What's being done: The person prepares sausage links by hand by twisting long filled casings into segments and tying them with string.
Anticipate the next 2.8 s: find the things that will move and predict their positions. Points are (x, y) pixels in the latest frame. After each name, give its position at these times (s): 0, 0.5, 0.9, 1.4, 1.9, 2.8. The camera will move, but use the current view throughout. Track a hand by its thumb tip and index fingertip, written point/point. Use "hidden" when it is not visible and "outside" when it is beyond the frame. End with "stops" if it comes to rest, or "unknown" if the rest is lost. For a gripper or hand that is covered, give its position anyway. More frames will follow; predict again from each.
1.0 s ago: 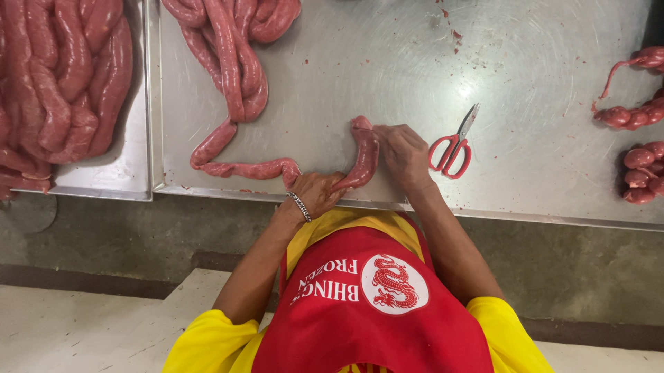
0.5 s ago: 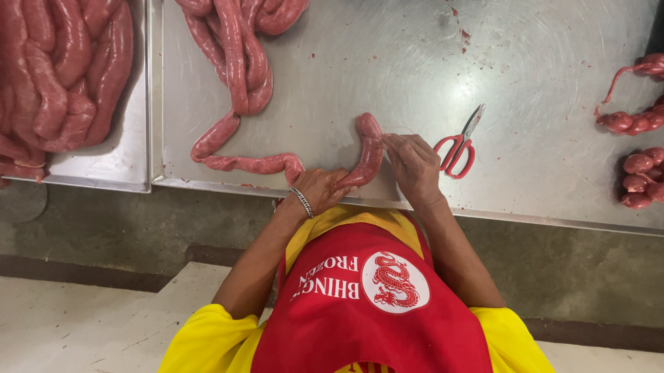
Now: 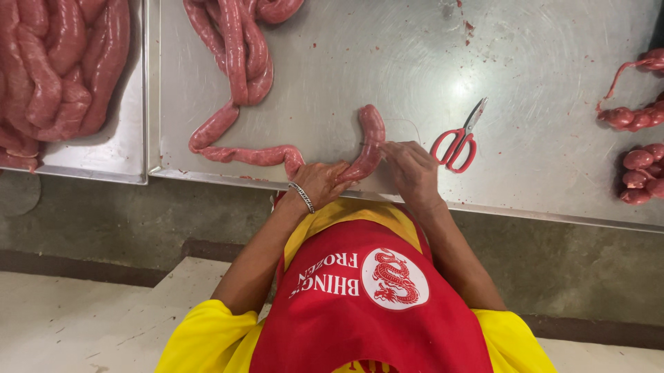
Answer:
long pink filled sausage casing: (290, 156) (291, 157) (285, 155) (281, 151) (284, 149) (291, 141)
thin white tying string: (399, 124) (401, 124) (432, 142) (432, 142) (432, 142) (416, 141)
small dark string scrap: hidden hidden (430, 119) (454, 88) (510, 46) (521, 41)
left hand: (353, 184)/(343, 173) (351, 186)/(342, 173) (338, 164)/(340, 160) (303, 132)/(326, 149) (334, 172)/(333, 149) (348, 135)/(363, 146)
right hand: (387, 153)/(387, 144) (394, 148)/(396, 142) (445, 130)/(441, 126) (468, 101)/(463, 96) (511, 79)/(515, 66) (453, 168)/(441, 170)

